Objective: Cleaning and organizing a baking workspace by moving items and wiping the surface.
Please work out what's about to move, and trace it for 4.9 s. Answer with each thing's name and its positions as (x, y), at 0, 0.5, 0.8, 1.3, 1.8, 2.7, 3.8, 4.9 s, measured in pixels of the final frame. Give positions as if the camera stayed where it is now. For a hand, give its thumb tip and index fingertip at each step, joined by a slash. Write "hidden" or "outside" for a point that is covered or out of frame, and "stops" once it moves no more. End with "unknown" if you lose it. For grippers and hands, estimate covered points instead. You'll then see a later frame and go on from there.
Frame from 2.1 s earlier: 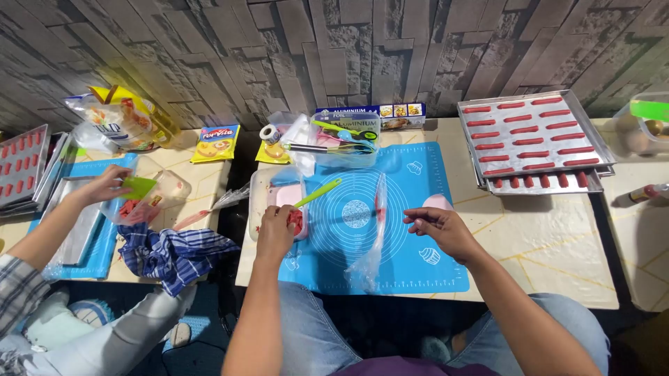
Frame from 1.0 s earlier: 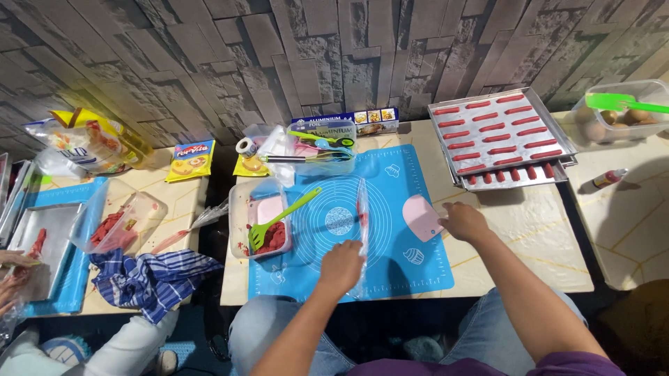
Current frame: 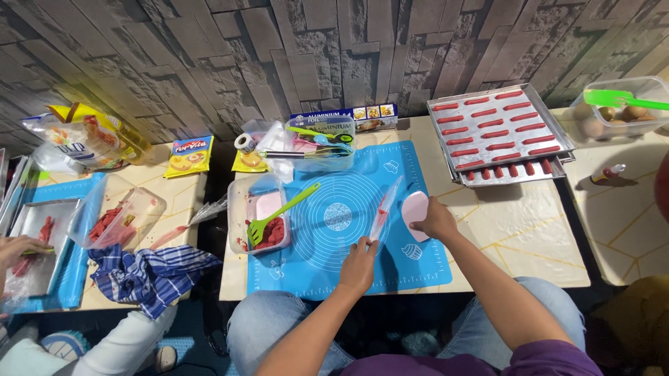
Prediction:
used clear piping bag with red dough: (383, 214) (384, 214) (379, 212) (373, 212) (372, 230) (381, 221) (386, 244) (394, 267)
pink dough scraper: (415, 213) (371, 236) (366, 236) (361, 227) (356, 215) (380, 199) (369, 208) (392, 201)
left hand: (364, 263)/(376, 244) (367, 263)/(366, 252) (372, 266)/(370, 257) (372, 264)/(370, 264) (374, 266)/(371, 264) (368, 272)/(377, 241) (381, 295)/(384, 265) (351, 294)/(369, 283)
right hand: (408, 227)/(428, 204) (384, 236)/(376, 233) (375, 240)/(374, 233) (372, 231)/(369, 227) (371, 221)/(364, 213) (398, 209)/(391, 202) (387, 217)/(381, 209) (400, 212)/(397, 201)

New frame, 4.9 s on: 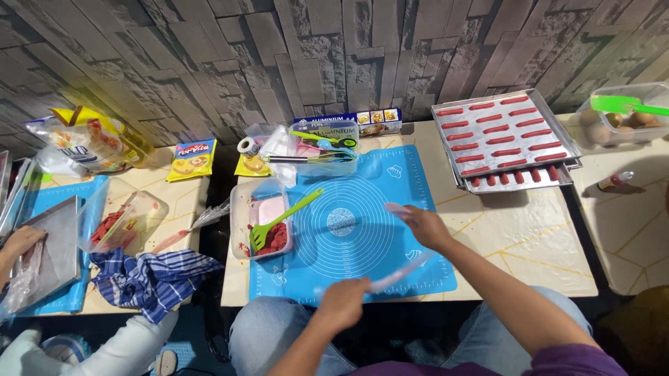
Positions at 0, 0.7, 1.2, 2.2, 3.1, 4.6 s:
used clear piping bag with red dough: (397, 275) (175, 286) (197, 241) hidden hidden hidden
pink dough scraper: (397, 210) (427, 204) (427, 206) (428, 204) (433, 200) (428, 209)
left hand: (353, 301)/(371, 289) (203, 325)/(188, 309) (203, 265)/(201, 254) (225, 276)/(230, 283) (390, 213)/(396, 199) (238, 204)/(238, 200)
right hand: (403, 217)/(400, 207) (427, 209)/(429, 203) (425, 211)/(433, 213) (425, 206)/(433, 197) (440, 205)/(441, 188) (439, 212)/(438, 198)

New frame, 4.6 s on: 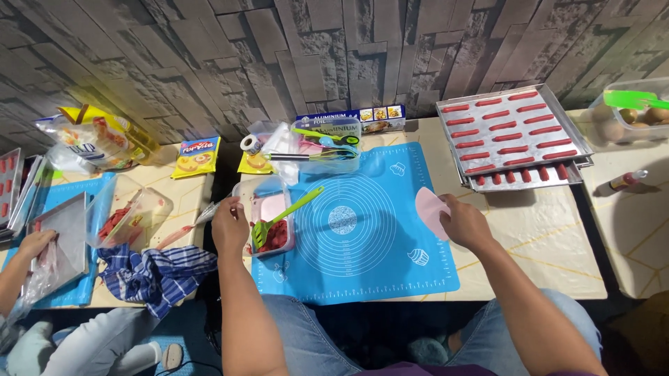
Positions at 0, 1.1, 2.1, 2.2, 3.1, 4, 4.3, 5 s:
pink dough scraper: (432, 212) (496, 155) stops
blue silicone baking mat: (344, 221) (344, 221) (345, 220) (345, 223) (354, 225) (364, 227) (364, 226) (362, 233)
left hand: (239, 206)/(239, 201) (256, 200)/(253, 192) (345, 234)/(356, 236) (382, 268)/(389, 261) (406, 312)/(413, 294) (399, 318)/(400, 292) (351, 300)/(370, 292) (359, 284)/(361, 280)
right hand: (442, 215)/(442, 201) (502, 170)/(520, 158) (422, 220)/(431, 201) (423, 222)/(426, 201) (439, 226)/(445, 206) (438, 257)/(461, 219) (453, 273)/(466, 221) (446, 251)/(454, 219)

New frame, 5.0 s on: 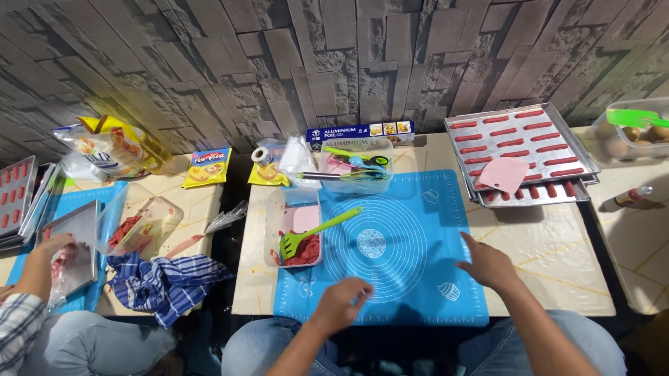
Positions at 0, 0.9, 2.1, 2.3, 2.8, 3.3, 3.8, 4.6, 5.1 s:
clear plastic tub of utensils: (356, 166) (353, 160) (395, 161) stops
small white roll of labels: (260, 157) (260, 157) (260, 155) (262, 155) (293, 133) (376, 162) (369, 161) stops
bunch of translucent white piping bags: (297, 161) (297, 161) (297, 161) (297, 161) (297, 161) (297, 161) (300, 163) (295, 150) (331, 163)
left hand: (371, 295)/(372, 291) (207, 284)/(178, 271) (281, 163)/(259, 155) (264, 163)/(256, 151) (298, 143)/(291, 135) (375, 167)/(374, 164) (289, 154)/(280, 150) (286, 150)/(279, 147) (314, 180)/(311, 175)
right hand: (456, 264)/(463, 232) (395, 173)/(394, 175) (408, 218)/(412, 203) (408, 218)/(411, 207) (407, 218)/(407, 208) (409, 219)/(408, 208) (408, 220)/(408, 209) (407, 218)/(407, 208) (413, 212)/(409, 205)

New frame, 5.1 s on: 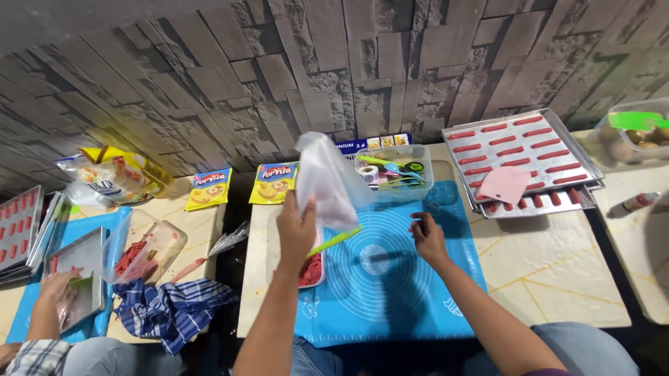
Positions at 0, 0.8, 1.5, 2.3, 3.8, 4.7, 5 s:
bunch of translucent white piping bags: (328, 186) (409, 276) (416, 291) (413, 296) (400, 281) (414, 276) (414, 276)
left hand: (312, 201)/(309, 196) (390, 284)/(389, 275) (410, 297)/(385, 250) (399, 292)/(391, 267) (394, 288)/(357, 243) (376, 263)/(378, 264) (393, 272)/(389, 249)
right hand: (416, 224)/(411, 217) (422, 275)/(412, 277) (426, 279)/(432, 285) (417, 280)/(413, 258) (436, 231)/(436, 224) (415, 255)/(422, 243) (406, 262)/(411, 248)

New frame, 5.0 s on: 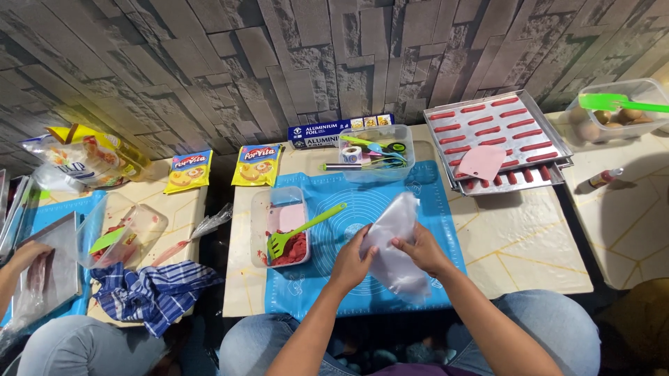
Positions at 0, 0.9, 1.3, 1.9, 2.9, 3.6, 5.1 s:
bunch of translucent white piping bags: (395, 249) (376, 251) (378, 232) (374, 233) (383, 237) (388, 234) (380, 269)
left hand: (376, 246)/(372, 225) (371, 253)/(369, 244) (369, 238)/(367, 234) (377, 234)/(374, 230) (381, 250)/(378, 240) (381, 251)/(372, 248) (364, 274)/(373, 264)
right hand: (388, 237)/(393, 224) (395, 266)/(393, 233) (377, 258)/(383, 230) (377, 254)/(383, 243) (385, 252)/(392, 235) (382, 254)/(386, 245) (388, 273)/(379, 265)

